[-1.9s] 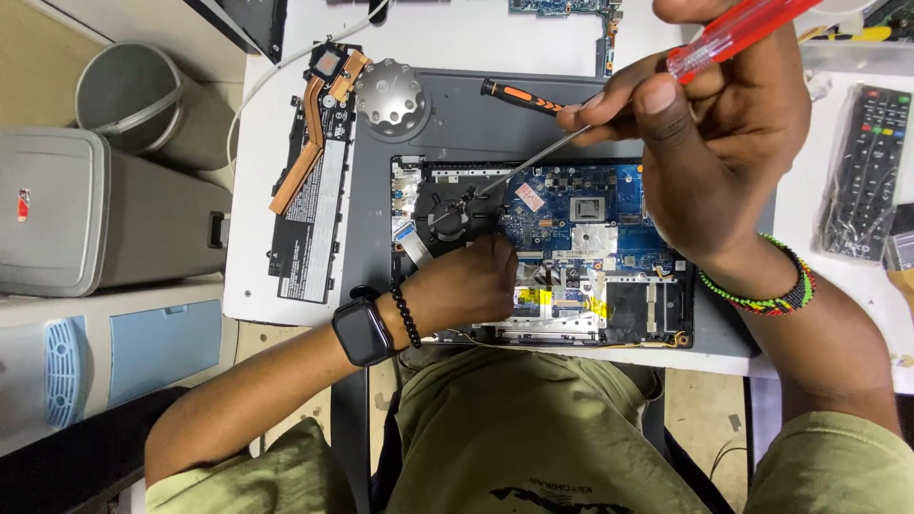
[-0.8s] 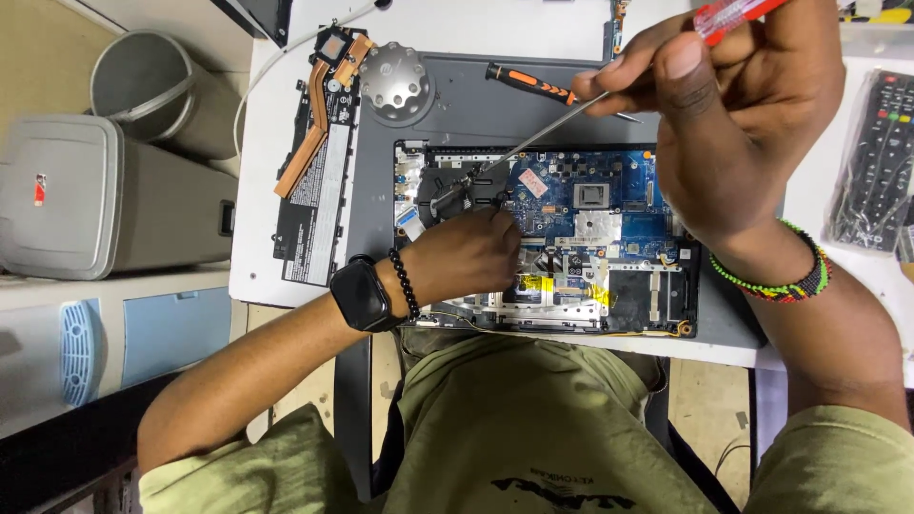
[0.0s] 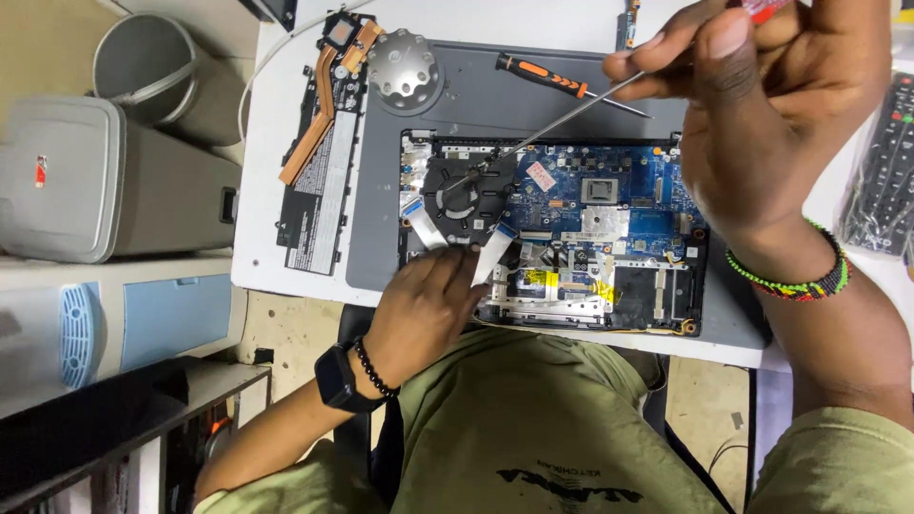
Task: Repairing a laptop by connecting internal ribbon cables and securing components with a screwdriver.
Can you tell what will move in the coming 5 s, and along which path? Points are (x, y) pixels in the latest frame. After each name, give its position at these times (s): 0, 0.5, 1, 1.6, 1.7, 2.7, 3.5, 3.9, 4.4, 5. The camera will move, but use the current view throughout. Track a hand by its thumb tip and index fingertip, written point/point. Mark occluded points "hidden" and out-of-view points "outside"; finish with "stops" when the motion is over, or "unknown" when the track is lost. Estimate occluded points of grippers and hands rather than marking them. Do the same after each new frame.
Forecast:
long red-handled screwdriver: (626, 83) (632, 82) (632, 72) (556, 174) (549, 175) (554, 143) (557, 141) (560, 143) (568, 147) (558, 153)
white ribbon cable with blue ends: (486, 264) (475, 272) (400, 210) (335, 143) (346, 140) stops
left hand: (489, 289)/(478, 252) (485, 297)/(472, 246) (391, 239)/(379, 208) (389, 183)/(332, 156) (388, 188)/(356, 153) (404, 214)/(412, 212) (399, 214)/(411, 208) (400, 214)/(411, 209) (399, 215)/(411, 210) (403, 228)/(402, 221)
right hand: (728, 19)/(737, 10) (735, 19)/(715, 31) (747, 18)/(704, 24) (629, 142)/(605, 158) (620, 145)/(594, 162) (622, 132)/(603, 105) (616, 107)/(597, 104) (618, 110)/(600, 112) (629, 110)/(614, 121) (614, 113)/(599, 130)

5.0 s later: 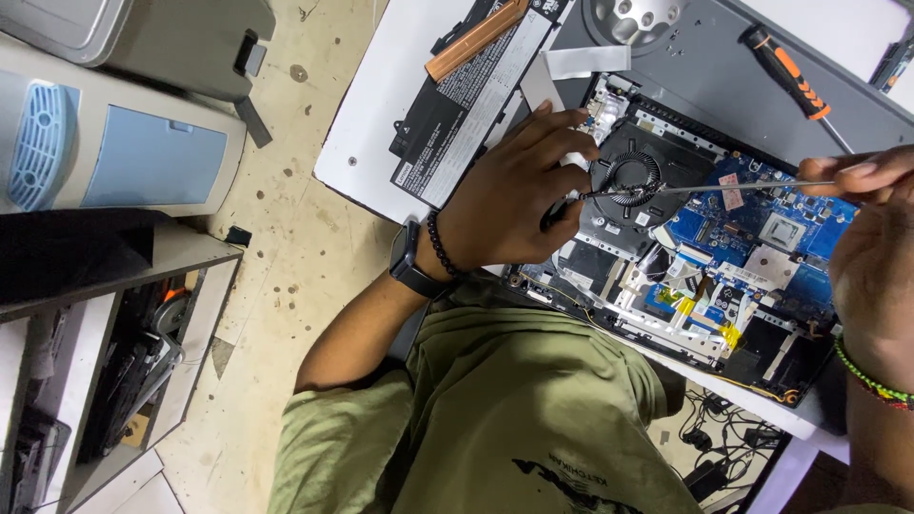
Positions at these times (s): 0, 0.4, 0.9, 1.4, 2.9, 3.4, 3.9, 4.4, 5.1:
long red-handled screwdriver: (783, 184) (785, 191) (786, 191) (789, 190) (752, 229) (829, 287) (812, 229) (823, 215) (831, 203)
left hand: (582, 204)/(581, 193) (585, 201)/(575, 201) (592, 201)/(577, 198) (584, 198)/(578, 192) (581, 191)/(574, 190) (588, 190)/(581, 194) (595, 196)/(601, 174) (598, 198)/(602, 175) (584, 192)/(603, 188)
right hand: (913, 175)/(853, 180) outside/(859, 188) outside/(864, 191) outside/(867, 193) (900, 271)/(830, 257) outside/(879, 287) outside/(903, 253) outside outside

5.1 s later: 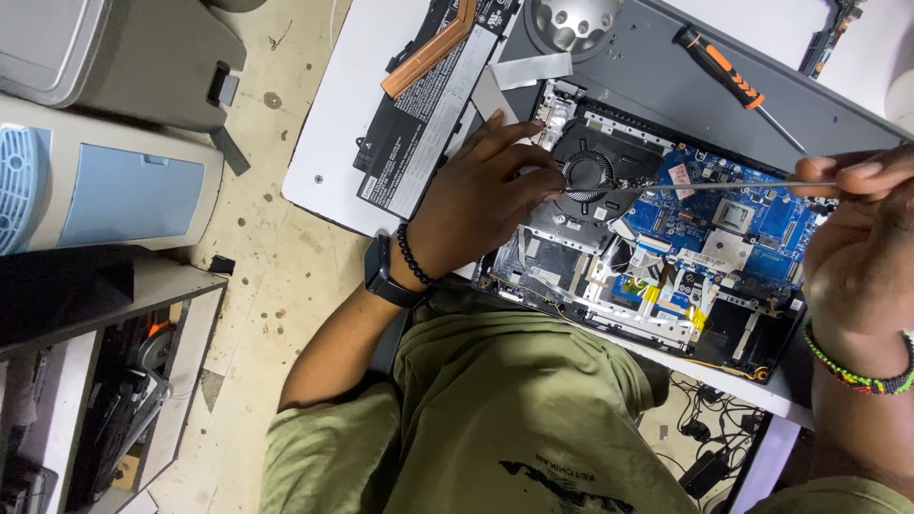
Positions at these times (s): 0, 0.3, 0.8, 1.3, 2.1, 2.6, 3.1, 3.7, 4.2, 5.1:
long red-handled screwdriver: (771, 184) (770, 176) (770, 174) (769, 168) (757, 171) (759, 160) (774, 137) (768, 139) (718, 175) (678, 176)
left hand: (542, 192)/(557, 186) (554, 193)/(559, 177) (538, 184)/(549, 184) (536, 174)/(545, 170) (534, 172)/(541, 166) (531, 171)/(547, 160) (527, 163)/(538, 157) (548, 184)/(556, 139) (520, 182)/(542, 174) (511, 179)/(537, 181)
right hand: (904, 176)/(861, 182) (905, 165)/(866, 174) (902, 168)/(868, 175) (893, 160)/(874, 174) (890, 166)/(856, 179) (882, 151)/(868, 149) (841, 128)/(889, 117) outside/(878, 123) (826, 170)/(883, 86) (743, 166)/(784, 119)

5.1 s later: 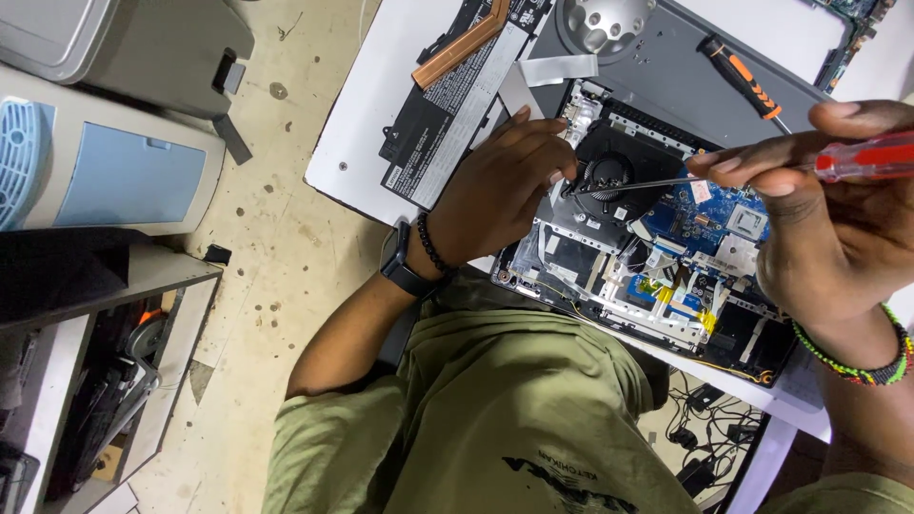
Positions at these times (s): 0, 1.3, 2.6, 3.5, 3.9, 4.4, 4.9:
long red-handled screwdriver: (714, 176) (739, 169) (726, 142) (731, 141) (726, 160) (735, 146) (713, 159)
left hand: (537, 176)/(564, 178) (572, 186)/(602, 161) (570, 174)/(613, 200) (586, 173)/(618, 187) (608, 189)/(626, 191) (579, 184)/(615, 194) (610, 206)/(623, 187)
right hand: (780, 168)/(824, 124) (675, 174)/(799, 107) (900, 59)/(822, 23) (791, 124)/(843, 11) (701, 129)/(891, 159) (755, 163)/(844, 82) (680, 147)/(882, 144)

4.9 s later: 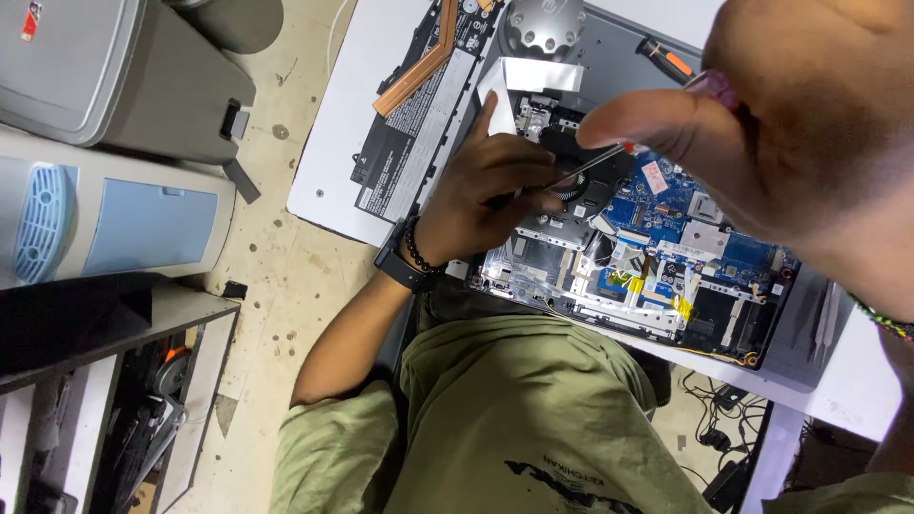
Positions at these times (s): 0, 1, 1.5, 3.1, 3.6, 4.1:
long red-handled screwdriver: (623, 147) (609, 165) (624, 148) hidden (811, 278) hidden
white ribbon cable with blue ends: (504, 74) (504, 74) (504, 74) (589, 250) (578, 259) (562, 250)
left hand: (557, 201)/(564, 182) (557, 203)/(544, 194) (553, 196)/(556, 184) (573, 255)/(574, 232) (591, 283)/(593, 241) (591, 280)/(600, 259)
right hand: (587, 140)/(769, 117) (664, 186)/(614, 169) (665, 94)/(657, 99) unknown

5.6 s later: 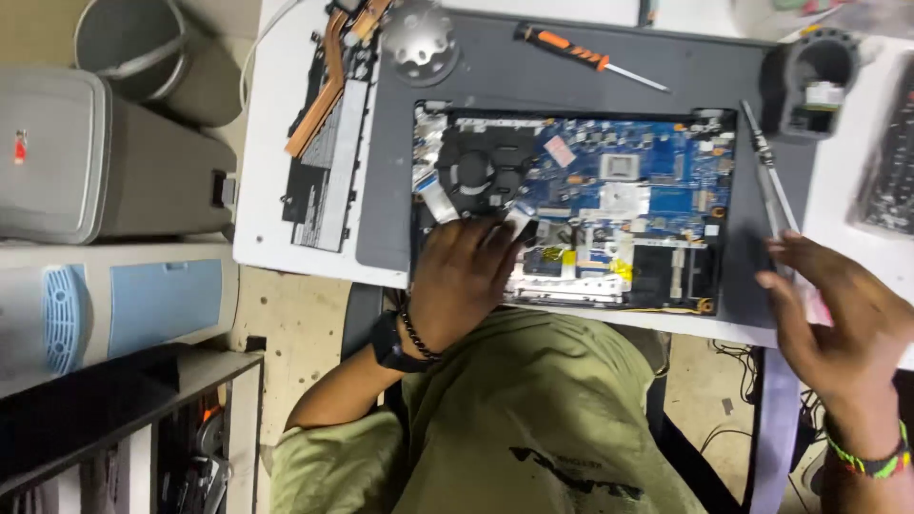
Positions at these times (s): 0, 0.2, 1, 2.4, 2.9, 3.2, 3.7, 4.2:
left hand: (520, 245)/(513, 226) (509, 243)/(505, 232) (497, 236)/(489, 222) (505, 232)/(494, 219) (510, 234)/(499, 218) (501, 242)/(501, 221) (501, 246)/(505, 219) (506, 230)/(489, 218)
right hand: (760, 276)/(768, 257) (590, 253)/(591, 217) (508, 198)/(516, 188) (527, 195)/(520, 190) (524, 199)/(518, 189) (519, 205)/(516, 191) (516, 201)/(512, 189) (514, 199)/(517, 194)

